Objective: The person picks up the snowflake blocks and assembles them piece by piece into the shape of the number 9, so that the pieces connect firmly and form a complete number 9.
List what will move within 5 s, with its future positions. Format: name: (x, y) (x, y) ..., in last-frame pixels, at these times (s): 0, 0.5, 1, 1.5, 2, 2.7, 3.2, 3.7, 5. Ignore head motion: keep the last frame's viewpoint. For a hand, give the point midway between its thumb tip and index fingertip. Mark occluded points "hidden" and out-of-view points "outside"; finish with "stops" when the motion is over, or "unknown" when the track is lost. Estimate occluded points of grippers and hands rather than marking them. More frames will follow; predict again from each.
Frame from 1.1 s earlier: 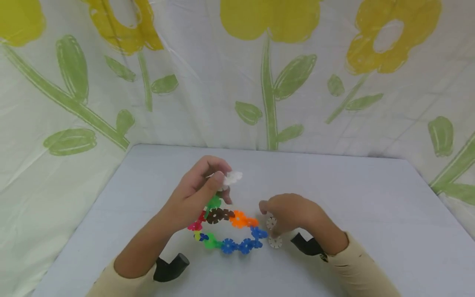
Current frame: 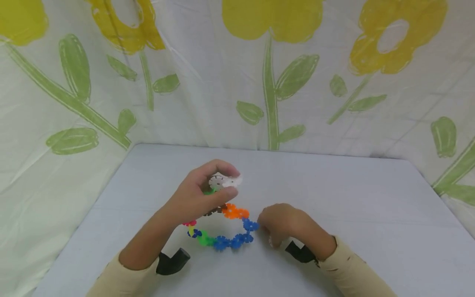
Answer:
multicolored snowflake block assembly: (223, 213) (223, 213) (225, 214) (227, 218) (226, 218) (221, 211) (220, 210) (220, 206) (232, 221)
white snowflake block: hidden (263, 188) (257, 193) (255, 197) (253, 194) (247, 190) (246, 188) (246, 187) (259, 213)
white snowflake block: (277, 236) (277, 236) (277, 236) (277, 236) (277, 236) hidden hidden (262, 194) (274, 220)
left hand: (233, 184) (234, 188) (239, 195) (241, 202) (242, 202) (236, 193) (233, 192) (235, 193) (248, 220)
right hand: (270, 239) (256, 198) (252, 198) (249, 204) (249, 204) (273, 232) (271, 238) (259, 193) (252, 193)

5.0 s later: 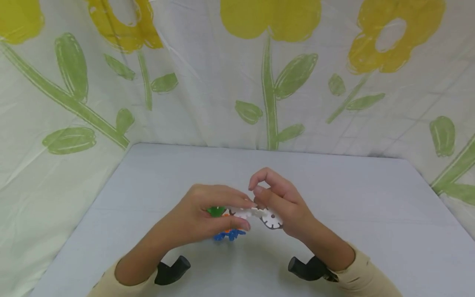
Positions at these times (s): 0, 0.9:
multicolored snowflake block assembly: (230, 220) (225, 204)
white snowflake block: (258, 212) (262, 194)
white snowflake block: (272, 219) (275, 198)
left hand: (247, 220) (193, 201)
right hand: (251, 192) (257, 181)

